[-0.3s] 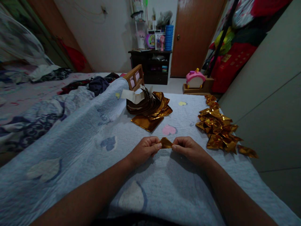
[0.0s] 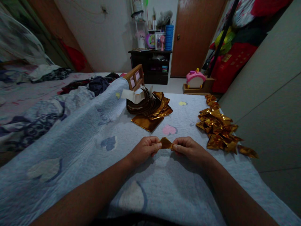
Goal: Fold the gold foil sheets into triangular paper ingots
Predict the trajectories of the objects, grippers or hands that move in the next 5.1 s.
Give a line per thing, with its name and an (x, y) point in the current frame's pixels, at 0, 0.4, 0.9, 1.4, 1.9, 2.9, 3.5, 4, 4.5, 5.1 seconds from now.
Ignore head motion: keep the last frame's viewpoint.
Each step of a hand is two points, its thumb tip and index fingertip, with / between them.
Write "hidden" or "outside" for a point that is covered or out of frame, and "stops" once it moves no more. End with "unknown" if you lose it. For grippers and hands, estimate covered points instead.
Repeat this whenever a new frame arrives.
left hand: (164, 144)/(157, 150) (163, 142)/(157, 148) (167, 145)/(160, 151) (165, 147)/(159, 153) (163, 145)/(156, 151) (161, 141)/(155, 147) (162, 142)/(164, 138) (162, 141)/(164, 138) (162, 142)/(165, 139) (161, 146)/(167, 137)
right hand: (171, 147)/(175, 153) (173, 145)/(171, 146) (164, 147)/(166, 149) (165, 149)/(167, 149) (171, 147)/(175, 151) (168, 143)/(165, 141) (168, 144)/(167, 141) (167, 144)/(166, 142) (168, 143)/(166, 144) (167, 144)/(167, 145)

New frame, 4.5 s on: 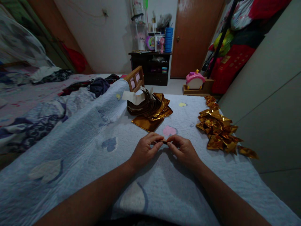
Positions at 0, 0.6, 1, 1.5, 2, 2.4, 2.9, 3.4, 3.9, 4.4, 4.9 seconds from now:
folded gold foil ingot: (165, 142) (165, 145) (167, 155) (168, 155) (166, 147) stops
left hand: (162, 143)/(166, 140) (162, 147)/(168, 138) (163, 152)/(165, 146) (164, 155)/(166, 150) (161, 147)/(161, 145) (161, 150)/(164, 148) (162, 151)/(164, 150) (163, 150)/(164, 150) (163, 150)/(165, 151) (163, 149)/(165, 144) (162, 147)/(165, 145)
right hand: (168, 144)/(167, 145) (168, 145)/(168, 146) (167, 151)/(169, 149) (169, 150)/(167, 151) (172, 151)/(168, 148) (173, 151)/(169, 148) (173, 151)/(169, 151) (173, 150)/(170, 150) (174, 152)/(170, 151) (174, 151)/(170, 150) (173, 149)/(169, 148)

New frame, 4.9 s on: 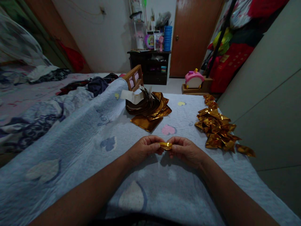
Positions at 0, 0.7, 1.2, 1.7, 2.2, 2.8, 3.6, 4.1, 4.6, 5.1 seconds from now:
left hand: (161, 146)/(164, 144) (161, 146)/(164, 146) (161, 146)/(164, 146) (161, 145)/(164, 144) (161, 143)/(165, 145) (161, 142)/(163, 142) (161, 143)/(164, 143) (162, 142)/(164, 143) (162, 142)/(164, 142) (162, 140)/(163, 140)
right hand: (171, 148)/(168, 147) (172, 148)/(169, 147) (171, 149)/(168, 147) (172, 147)/(169, 147) (172, 146)/(169, 146) (172, 145)/(171, 145) (170, 144)/(172, 145) (172, 143)/(171, 143) (171, 142)/(172, 143) (171, 140)/(171, 141)

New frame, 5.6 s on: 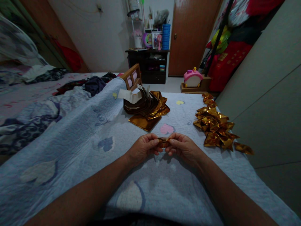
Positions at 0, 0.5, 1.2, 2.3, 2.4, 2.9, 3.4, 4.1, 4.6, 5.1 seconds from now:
left hand: (161, 141)/(158, 142) (161, 142)/(158, 143) (159, 145)/(162, 147) (163, 143)/(165, 143) (162, 144)/(165, 142) (161, 143)/(165, 141) (159, 144)/(162, 140) (158, 143)/(163, 142) (157, 143)/(162, 140) (158, 144)/(157, 140)
right hand: (169, 141)/(170, 141) (169, 143)/(169, 143) (169, 137)/(168, 136) (167, 143)/(167, 145) (167, 143)/(167, 145) (167, 142)/(168, 146) (168, 142)/(167, 145) (168, 143)/(167, 146) (168, 145)/(166, 145) (168, 148)/(161, 148)

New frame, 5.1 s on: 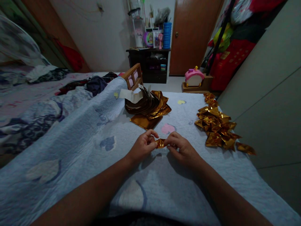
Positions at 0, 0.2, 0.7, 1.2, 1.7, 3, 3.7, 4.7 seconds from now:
folded gold foil ingot: (160, 143) (161, 145) (164, 144) (166, 145) (164, 143) (165, 143) (174, 129) (218, 124)
left hand: (159, 143)/(158, 139) (159, 140)/(158, 139) (160, 142)/(158, 142) (162, 144)/(160, 145) (161, 141)/(159, 141) (163, 143)/(159, 143) (161, 137)/(161, 132) (162, 143)/(163, 140)
right hand: (170, 147)/(163, 147) (168, 145)/(164, 146) (170, 144)/(169, 143) (169, 145)/(170, 143) (170, 143)/(171, 143) (169, 145)/(170, 144) (179, 133)/(180, 134) (214, 120)/(212, 119)

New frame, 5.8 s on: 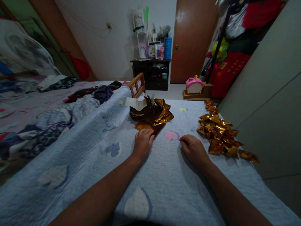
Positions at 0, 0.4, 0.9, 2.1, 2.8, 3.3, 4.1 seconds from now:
flat gold foil sheet: (151, 127) (151, 127) (151, 127) (152, 128) (152, 129) (161, 134) (167, 145)
left hand: (155, 136)/(157, 133) (154, 135)/(155, 131) (152, 135)/(154, 134) (156, 135)/(156, 130) (152, 132)/(155, 133) (162, 145)/(165, 146) (154, 141)/(154, 131)
right hand: (182, 142)/(180, 144) (181, 142)/(179, 144) (182, 143)/(179, 145) (182, 143)/(179, 145) (181, 143)/(179, 146) (181, 145)/(176, 137) (180, 145)/(178, 140)

